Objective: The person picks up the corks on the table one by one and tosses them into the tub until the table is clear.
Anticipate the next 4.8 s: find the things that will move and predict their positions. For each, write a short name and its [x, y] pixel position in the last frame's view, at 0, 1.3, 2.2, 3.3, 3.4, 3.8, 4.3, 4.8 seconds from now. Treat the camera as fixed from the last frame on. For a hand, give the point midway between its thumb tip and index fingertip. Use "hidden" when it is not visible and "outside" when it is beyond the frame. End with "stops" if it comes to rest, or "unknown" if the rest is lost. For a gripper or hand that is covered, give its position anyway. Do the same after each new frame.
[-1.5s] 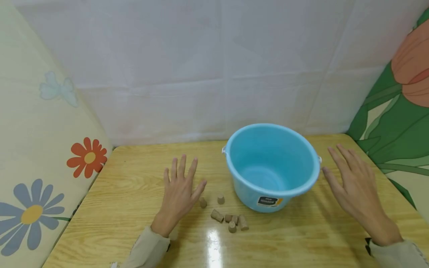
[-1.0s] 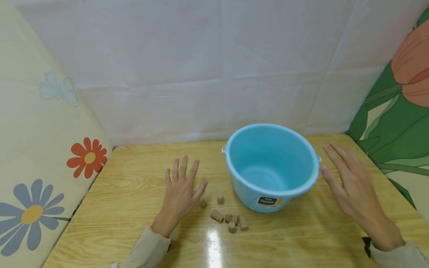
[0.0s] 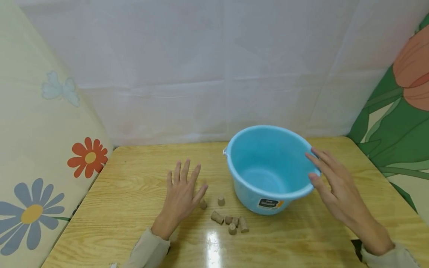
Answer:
small brown cork: [203, 205] [203, 205] [205, 204] [208, 171] [209, 168] [214, 162] [225, 155] [236, 156]
left hand: [204, 177] [204, 202] [204, 202] [206, 172] [208, 170] [212, 163] [223, 156] [237, 156]

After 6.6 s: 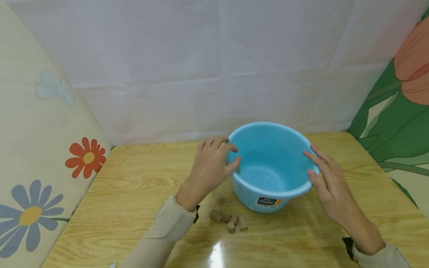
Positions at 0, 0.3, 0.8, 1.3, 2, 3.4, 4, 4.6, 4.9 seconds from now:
left hand: [240, 156] [240, 157] [236, 154] [229, 154] [219, 159] [221, 181] [224, 191] [224, 199] [224, 198]

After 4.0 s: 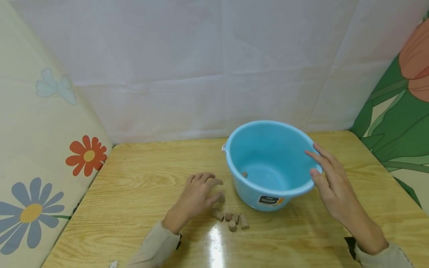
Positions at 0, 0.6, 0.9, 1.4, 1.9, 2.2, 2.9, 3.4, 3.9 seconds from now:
small brown cork: [221, 198] [222, 198] [222, 198] [221, 198] [220, 195] [219, 191] [217, 181] [215, 173] [214, 165]
left hand: [225, 190] [225, 199] [224, 198] [225, 198] [222, 194] [221, 192] [216, 181] [214, 174] [212, 165]

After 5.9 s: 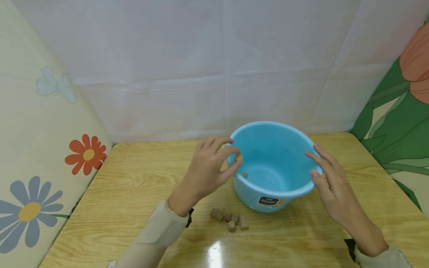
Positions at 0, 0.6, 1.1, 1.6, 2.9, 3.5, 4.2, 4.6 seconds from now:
small brown cork: [239, 159] [240, 160] [240, 160] [257, 183] stops
left hand: [242, 160] [244, 161] [244, 162] [243, 161] [230, 163] [222, 173] [219, 184] [217, 190]

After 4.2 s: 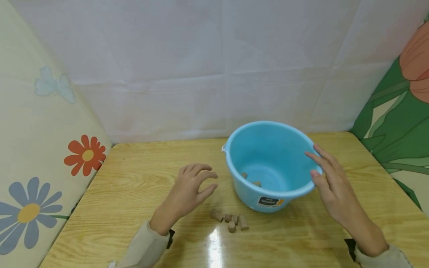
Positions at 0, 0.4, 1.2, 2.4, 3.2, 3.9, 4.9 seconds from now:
small brown cork: [217, 215] [217, 215] [217, 215] [217, 216] [215, 211] [218, 206] [221, 189]
left hand: [219, 184] [217, 190] [215, 203] [214, 215] [215, 212] [217, 207] [219, 191]

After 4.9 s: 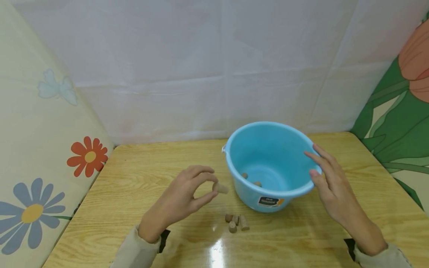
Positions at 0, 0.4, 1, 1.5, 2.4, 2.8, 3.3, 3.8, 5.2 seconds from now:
small brown cork: [221, 188] [223, 183] [225, 173] [229, 164] [238, 160] [240, 160] [238, 159] [255, 167] [255, 167]
left hand: [219, 191] [220, 186] [222, 175] [226, 167] [236, 162] [238, 160] [238, 160] [237, 161] [223, 172]

